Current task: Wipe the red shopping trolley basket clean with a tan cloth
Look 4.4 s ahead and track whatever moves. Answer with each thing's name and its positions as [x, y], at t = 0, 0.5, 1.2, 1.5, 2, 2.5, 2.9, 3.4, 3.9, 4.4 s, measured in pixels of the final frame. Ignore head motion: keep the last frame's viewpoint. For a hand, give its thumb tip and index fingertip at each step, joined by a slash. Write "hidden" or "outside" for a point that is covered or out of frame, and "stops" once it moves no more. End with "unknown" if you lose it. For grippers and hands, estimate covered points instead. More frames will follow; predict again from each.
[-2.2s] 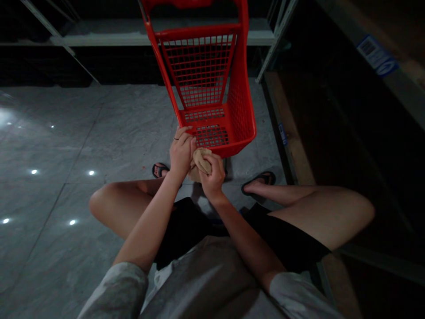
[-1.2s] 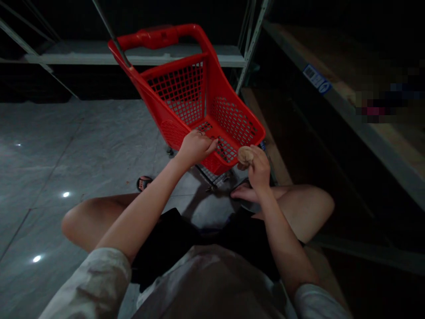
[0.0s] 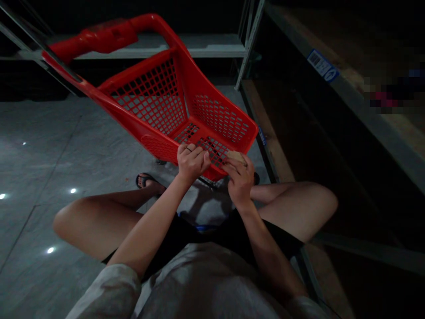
red shopping trolley: [176, 111] [173, 112] [172, 111] [168, 110] [170, 106] [168, 103] [162, 103] [158, 113] stops
tan cloth: [236, 159] [250, 130] [244, 136] [244, 128] [236, 150] [239, 141] [226, 141] [234, 142] [209, 140] [208, 140]
left hand: [207, 153]/[205, 161] [209, 154]/[205, 161] [208, 149]/[205, 157] [210, 147]/[206, 155] [213, 142]/[207, 148] [179, 120]/[176, 130] [179, 121]/[178, 132] [183, 130]/[182, 141] [187, 132]/[186, 141] [187, 132]/[187, 142]
right hand: [233, 170]/[220, 167] [246, 133]/[240, 133] [246, 144]/[234, 136] [244, 136]/[239, 125] [232, 161]/[223, 148] [233, 150]/[224, 136] [207, 139]/[197, 127] [234, 152]/[228, 139] [208, 150]/[200, 137] [210, 148]/[206, 138]

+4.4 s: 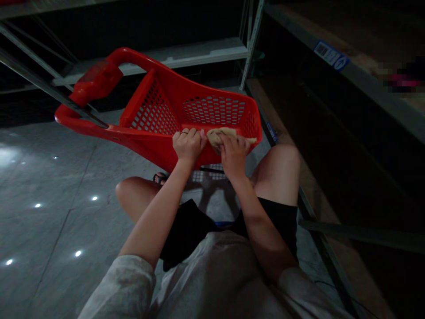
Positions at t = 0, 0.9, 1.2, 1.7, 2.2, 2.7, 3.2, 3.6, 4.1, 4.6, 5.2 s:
tan cloth: [220, 137] [222, 138] [218, 139] [212, 138] [249, 140] [234, 139] [259, 150] [234, 142] [215, 153] [225, 151] [258, 144]
right hand: [223, 144]/[219, 135] [233, 149]/[225, 130] [230, 148]/[222, 137] [224, 147]/[216, 136] [258, 152]/[252, 139] [246, 148]/[238, 138] [251, 160]/[250, 155] [235, 155]/[229, 147] [221, 157]/[216, 156] [224, 157]/[223, 154] [256, 152]/[256, 145]

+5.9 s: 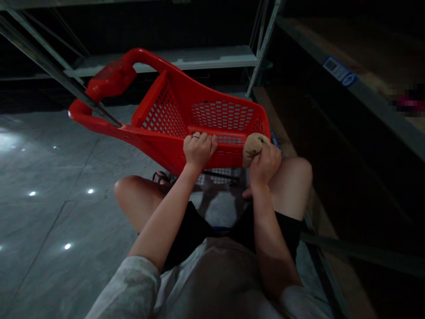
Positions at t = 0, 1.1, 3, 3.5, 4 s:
red shopping trolley: [185, 120] [189, 124] [206, 127] stops
tan cloth: [254, 147] [227, 143] [224, 183] [254, 161] [258, 146]
left hand: [214, 135]/[209, 144] [165, 123]/[164, 135] [210, 137]/[205, 149] stops
right hand: [260, 151]/[253, 145] [236, 145]/[228, 143] [228, 175]/[228, 176] [240, 159]/[248, 155] [259, 146]/[267, 142]

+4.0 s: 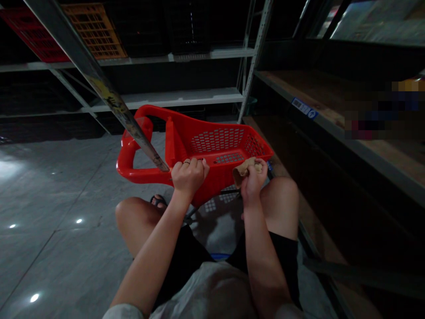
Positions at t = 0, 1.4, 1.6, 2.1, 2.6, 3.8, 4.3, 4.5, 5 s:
red shopping trolley: [199, 154] [200, 156] [201, 155] [204, 154] [204, 153] [204, 153] [210, 146] [210, 143] [201, 143]
tan cloth: [247, 167] [224, 167] [224, 172] [220, 185] [217, 183] [221, 177] [203, 172] [205, 167] [206, 112]
left hand: [203, 160]/[199, 169] [171, 148]/[162, 157] [178, 148]/[168, 157] [190, 149]/[181, 157] [191, 150]/[182, 157] [194, 151]/[184, 157] [185, 153]/[182, 162] [190, 153]/[186, 164] [197, 153]/[196, 168]
right hand: [248, 167]/[254, 164] [220, 174]/[218, 169] [215, 182]/[214, 179] [220, 184]/[218, 184] [211, 192]/[210, 191] [222, 176]/[223, 170] [209, 167]/[209, 151] [207, 157]/[205, 146] [205, 93]/[210, 68]

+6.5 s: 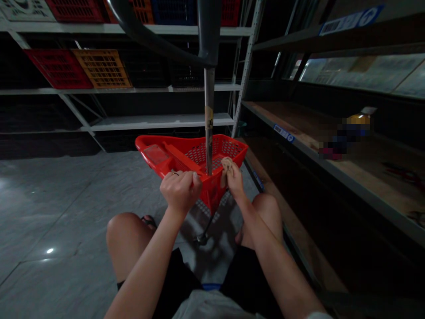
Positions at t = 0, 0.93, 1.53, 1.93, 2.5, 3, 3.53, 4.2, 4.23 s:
red shopping trolley: [198, 166] [199, 163] [198, 166] [195, 163] [198, 157] [194, 158] stops
tan cloth: [226, 168] [220, 184] hidden hidden [224, 152] [224, 151] [222, 147] [235, 139] [235, 139]
left hand: [194, 173]/[194, 185] [195, 172]/[193, 185] [206, 172]/[207, 177] [187, 158]/[189, 162] [202, 147]/[200, 152] [174, 144]/[168, 157] [177, 143]/[172, 155] stops
right hand: [226, 170]/[223, 163] [214, 191]/[224, 176] unknown

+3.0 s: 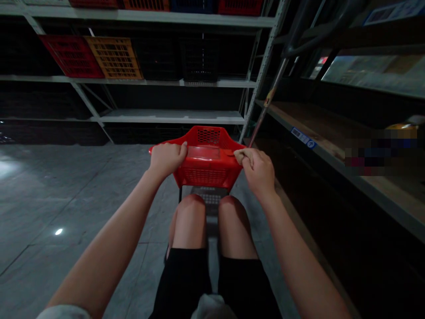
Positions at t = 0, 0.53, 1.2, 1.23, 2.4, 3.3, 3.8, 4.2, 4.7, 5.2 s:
red shopping trolley: [205, 159] [204, 157] [205, 156] [205, 156] [204, 152] [202, 148] [208, 156] [218, 161] [219, 162] [218, 166]
tan cloth: [240, 156] [239, 151] [252, 142] [252, 142] [239, 140] [233, 133] [246, 144] [267, 146] [267, 153] [256, 178]
left hand: [184, 143]/[176, 156] [189, 142]/[182, 155] [189, 141]/[183, 152] [189, 141]/[183, 152] [194, 138]/[190, 149] [191, 144]/[186, 153] [228, 162]/[230, 163] [217, 161]/[218, 165] [214, 162]/[217, 170] [214, 175]/[219, 179]
right hand: [244, 157]/[237, 154] [220, 158]/[214, 144] [261, 139]/[253, 139] [259, 142]/[253, 140] [227, 140]/[224, 136] [225, 134]/[222, 132] [245, 150]/[237, 147] [269, 149]/[260, 146] [279, 147]/[264, 145] [251, 188]/[246, 175]

